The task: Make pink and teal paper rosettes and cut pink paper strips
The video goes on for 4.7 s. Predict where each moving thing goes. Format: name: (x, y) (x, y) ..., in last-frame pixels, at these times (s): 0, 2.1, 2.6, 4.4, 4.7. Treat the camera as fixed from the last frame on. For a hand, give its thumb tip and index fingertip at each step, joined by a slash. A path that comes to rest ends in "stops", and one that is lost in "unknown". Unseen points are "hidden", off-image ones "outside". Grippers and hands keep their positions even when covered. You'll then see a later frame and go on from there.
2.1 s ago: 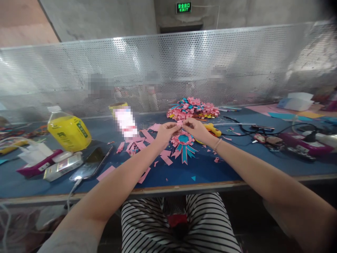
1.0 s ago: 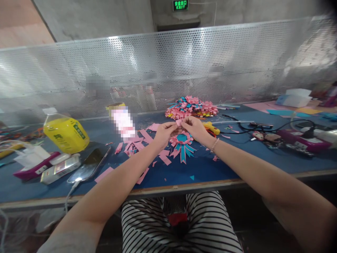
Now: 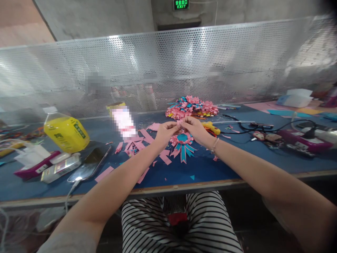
small folded pink paper piece: (180, 123) (178, 126) (177, 126) (173, 120) (175, 119)
yellow hot glue gun: (211, 127) (202, 116) (194, 110) (231, 114) (232, 115)
left hand: (182, 125)/(181, 126) (177, 128)/(175, 128) (177, 127)/(175, 128) (173, 123)/(171, 124) (175, 123)/(173, 124)
right hand: (179, 123)/(184, 125) (203, 121)/(205, 120) (195, 118)/(199, 111) (231, 119)/(235, 118) unknown

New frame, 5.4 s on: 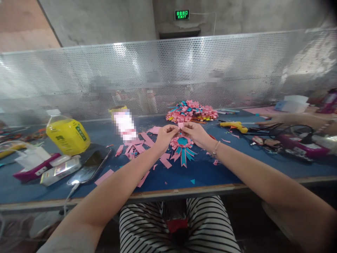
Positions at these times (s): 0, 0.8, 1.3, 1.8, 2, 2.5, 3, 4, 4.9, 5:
pink and teal paper rosette: (183, 145) (182, 144) (184, 136) (184, 135) (184, 135) (183, 133) (179, 131) (181, 128) (178, 130) (176, 128)
small folded pink paper piece: (181, 126) (186, 126) (191, 122) (197, 117) (196, 116) (198, 115) (196, 116) (190, 119) (190, 120) (188, 121)
left hand: (180, 129)/(178, 130) (181, 143)/(174, 137) (182, 139)/(178, 123) (185, 136)/(178, 123) (183, 134)/(177, 128) (181, 132)/(172, 131) (178, 129)/(174, 123) (180, 135)/(176, 125) (175, 131)/(174, 131) (172, 130)/(173, 131)

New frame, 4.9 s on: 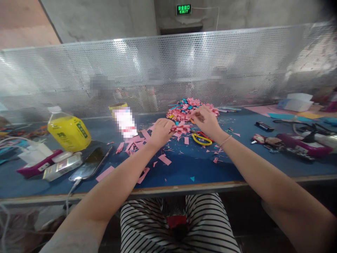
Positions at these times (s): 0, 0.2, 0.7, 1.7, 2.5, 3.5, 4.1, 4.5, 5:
pink and teal paper rosette: (179, 128) (176, 126) (177, 128) (181, 132) (180, 125) (175, 123) (176, 124) (175, 124) (176, 121)
small folded pink paper piece: (190, 117) (188, 118) (186, 121) (188, 117) (188, 116) (185, 122) (185, 123) (185, 123) hidden
left hand: (175, 129)/(174, 129) (173, 127)/(173, 128) (172, 127)/(172, 128) (179, 131)/(174, 127) (173, 128)/(172, 128) (169, 125)/(173, 128) stops
right hand: (194, 117)/(192, 117) (192, 120)/(188, 121) (189, 124)/(184, 125) (189, 122)/(184, 119) (191, 121)/(186, 117) (189, 126)/(185, 128) (189, 127)/(185, 127) (190, 127)/(185, 127) (192, 122)/(193, 103)

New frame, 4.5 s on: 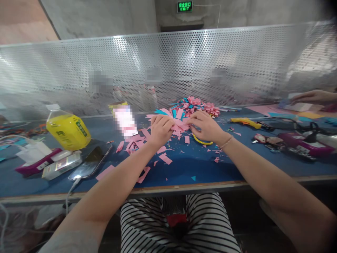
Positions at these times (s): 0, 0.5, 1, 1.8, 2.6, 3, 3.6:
pink and teal paper rosette: (176, 123) (177, 120) (180, 122) (180, 128) (181, 123) (182, 121) (179, 122)
left hand: (171, 125)/(173, 128) (171, 125)/(171, 124) (177, 120)/(176, 117) (172, 116)/(172, 116) (162, 110)/(171, 111) (178, 124)/(174, 115) (174, 121)/(170, 115)
right hand: (191, 126)/(186, 126) (193, 121)/(194, 102) (184, 126)/(183, 122) (185, 127)/(186, 124) (187, 122)/(189, 121) (186, 122)/(189, 120) (187, 120)/(188, 117)

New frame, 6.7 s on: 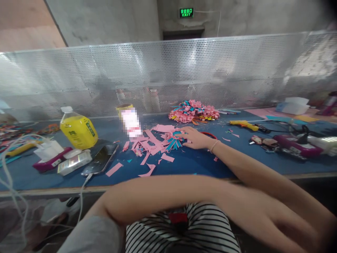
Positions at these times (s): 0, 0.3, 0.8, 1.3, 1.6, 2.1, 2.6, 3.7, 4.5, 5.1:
small pink paper strip: hidden hidden hidden hidden hidden hidden hidden (184, 126) (213, 125) (208, 129)
left hand: (203, 150)/(207, 150) (170, 142)/(170, 141) (154, 144)/(155, 143) (162, 144)/(159, 143) (162, 144)/(159, 144) (160, 139)/(159, 142) (161, 133)/(159, 130) (167, 134)/(164, 133) (149, 143)/(155, 139) (145, 137)/(150, 136)
right hand: (184, 145)/(176, 137) (186, 145)/(179, 148) (187, 142)/(184, 139) (188, 141)/(185, 143) (188, 140)/(185, 142) (188, 139)/(185, 142) (187, 139)/(185, 142) (186, 130)/(189, 136) (216, 124)/(213, 126) (210, 126)/(211, 127)

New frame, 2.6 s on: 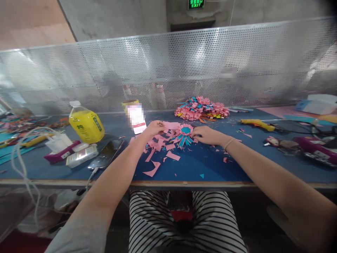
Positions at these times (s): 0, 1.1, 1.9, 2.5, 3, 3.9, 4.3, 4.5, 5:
wide pink paper strip: hidden hidden hidden hidden (154, 132) (157, 120) (156, 116) (157, 115) (167, 124)
small pink paper strip: hidden (191, 124) (222, 124) (216, 127) (218, 131) hidden hidden hidden hidden
left hand: (166, 129)/(164, 127) (172, 131)/(170, 130) (154, 140)/(160, 136) (150, 133)/(155, 132) (151, 144)/(151, 140) (155, 116)/(156, 117) (152, 111)/(154, 111) (152, 110)/(152, 108) (166, 123)/(166, 120)
right hand: (194, 137)/(191, 140) (193, 127)/(196, 134) (226, 122)/(222, 124) (219, 124)/(219, 126) (219, 124)/(219, 122) (213, 130)/(216, 131) (211, 138)/(214, 137) (210, 138)/(213, 136) (212, 140)/(215, 140)

